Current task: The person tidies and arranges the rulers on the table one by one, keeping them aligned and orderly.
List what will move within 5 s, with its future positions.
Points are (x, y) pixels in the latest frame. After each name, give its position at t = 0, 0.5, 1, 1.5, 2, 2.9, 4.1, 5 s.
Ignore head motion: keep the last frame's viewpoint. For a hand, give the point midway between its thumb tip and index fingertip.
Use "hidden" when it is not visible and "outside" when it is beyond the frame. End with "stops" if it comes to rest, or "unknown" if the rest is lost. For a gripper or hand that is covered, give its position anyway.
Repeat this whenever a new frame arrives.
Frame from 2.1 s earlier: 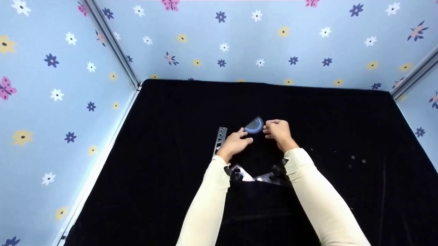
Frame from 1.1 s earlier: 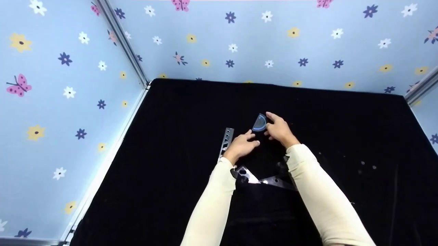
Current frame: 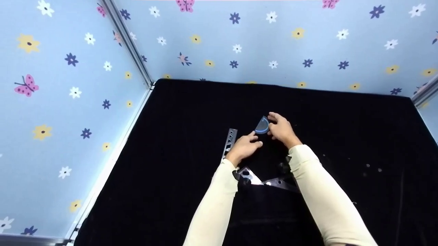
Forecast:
clear blue semicircular protractor: (263, 126) (264, 128) (265, 132) (266, 135) (266, 136) stops
right hand: (264, 116) (265, 114) (271, 121) (272, 124) (273, 126) (275, 130) stops

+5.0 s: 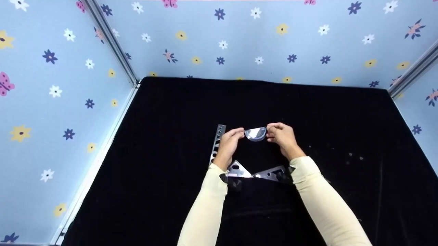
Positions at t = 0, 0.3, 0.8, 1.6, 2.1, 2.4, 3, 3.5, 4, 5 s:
clear blue semicircular protractor: (255, 134) (255, 135) (255, 136) (256, 137) (257, 138) (258, 137) (261, 136) (264, 137) (268, 139) (278, 144)
left hand: (238, 128) (239, 129) (239, 130) (240, 132) (240, 133) (241, 133) (244, 133) (247, 133) (251, 137) (261, 141)
right hand: (262, 125) (262, 126) (262, 127) (262, 127) (263, 128) (263, 128) (267, 128) (270, 129) (274, 131) (285, 136)

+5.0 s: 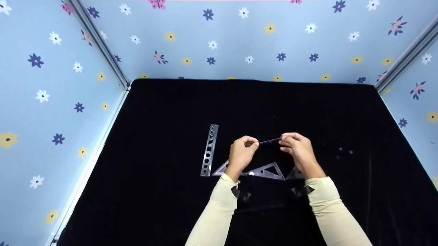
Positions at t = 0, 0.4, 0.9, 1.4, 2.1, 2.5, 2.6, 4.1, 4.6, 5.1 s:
clear blue semicircular protractor: (270, 141) (273, 141) (282, 145) (288, 149) (294, 150) (298, 152) (301, 153) (319, 159) (324, 163) (329, 166)
left hand: (253, 139) (256, 140) (266, 145) (272, 150) (276, 150) (281, 149) (283, 149) (302, 164) (309, 170) (315, 177)
right hand: (277, 134) (281, 134) (291, 138) (299, 144) (304, 149) (307, 153) (309, 154) (329, 159) (331, 162) (337, 164)

